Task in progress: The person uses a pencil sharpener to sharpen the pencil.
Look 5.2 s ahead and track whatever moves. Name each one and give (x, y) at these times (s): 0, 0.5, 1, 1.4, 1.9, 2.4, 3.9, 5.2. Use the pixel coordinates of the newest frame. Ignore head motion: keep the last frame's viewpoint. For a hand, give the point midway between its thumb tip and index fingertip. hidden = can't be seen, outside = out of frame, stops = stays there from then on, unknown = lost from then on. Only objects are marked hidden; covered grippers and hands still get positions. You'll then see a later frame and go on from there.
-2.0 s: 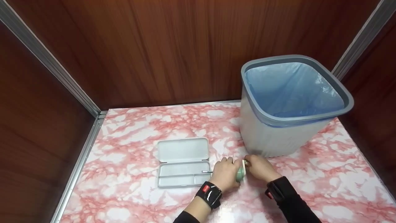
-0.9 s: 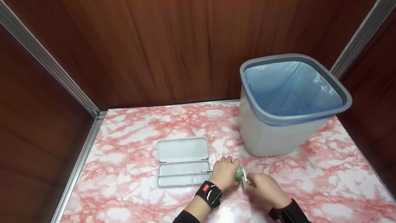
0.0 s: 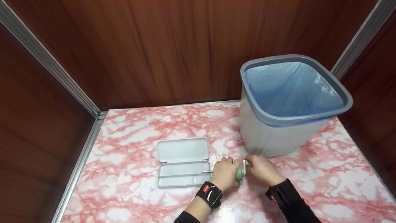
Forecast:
right hand: (249, 163) (249, 166) (250, 183) (252, 183) (253, 174) (248, 162) (252, 182) (248, 171)

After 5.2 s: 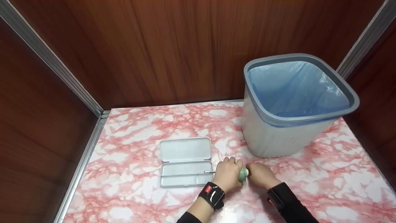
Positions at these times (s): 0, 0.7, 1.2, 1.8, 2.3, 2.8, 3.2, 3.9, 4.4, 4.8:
right hand: (251, 171) (257, 185) (256, 171) (251, 162) (252, 180) (255, 182) (254, 170) (251, 166) (251, 181) (253, 184)

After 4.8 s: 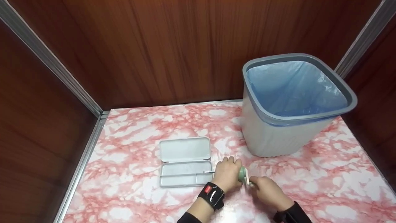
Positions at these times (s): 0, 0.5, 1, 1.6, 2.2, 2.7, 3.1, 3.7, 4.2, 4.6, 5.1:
right hand: (252, 183) (253, 175) unknown

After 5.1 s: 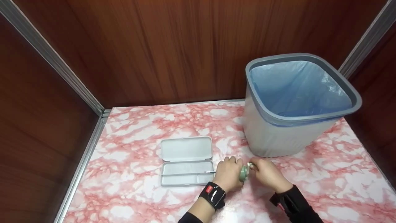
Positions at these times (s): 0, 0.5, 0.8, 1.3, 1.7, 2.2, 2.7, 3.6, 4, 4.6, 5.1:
right hand: (253, 165) (251, 162) (252, 170) (255, 184) (255, 180) (254, 167) (252, 162) (254, 184) (256, 179) (252, 162) (252, 167)

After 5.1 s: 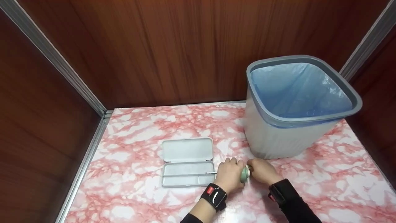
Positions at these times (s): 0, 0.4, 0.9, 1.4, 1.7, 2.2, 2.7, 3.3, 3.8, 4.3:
green hand-crank pencil sharpener: (243, 174) (243, 175) (243, 174) (238, 174) (235, 173) (233, 173) (232, 172) (232, 173) (235, 173) (246, 176)
dark pencil: (212, 173) (212, 173) (212, 173) (222, 172) (220, 172) (217, 173) (206, 171) (191, 167) (193, 169) (192, 173)
left hand: (245, 173) (245, 173) (246, 172) (228, 161) (221, 170) (214, 171) unknown
right hand: (253, 168) (255, 183) (256, 185) (252, 166) (230, 168) (227, 171) (227, 171) (227, 169) (236, 170) (247, 174)

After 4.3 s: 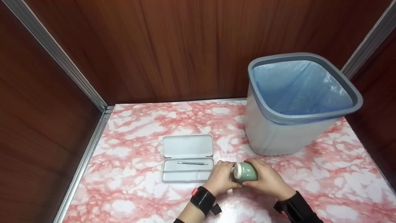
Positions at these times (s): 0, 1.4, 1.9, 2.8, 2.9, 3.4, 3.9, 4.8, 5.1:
translucent shavings drawer: (236, 178) (225, 166) (218, 163) (211, 157) (212, 152) (247, 101) (291, 87) (232, 107) (220, 144)
gray trash bin with blue liner: (298, 105) (298, 105) (298, 105) (300, 105) (301, 107) (301, 114) stops
left hand: (241, 174) (224, 165) (218, 162) (210, 155) (211, 150) (246, 103) (296, 89) (233, 109) (220, 142)
right hand: (246, 170) (248, 173) (245, 169) (315, 120) (317, 123) (318, 130) (316, 131) (316, 129) (309, 134)

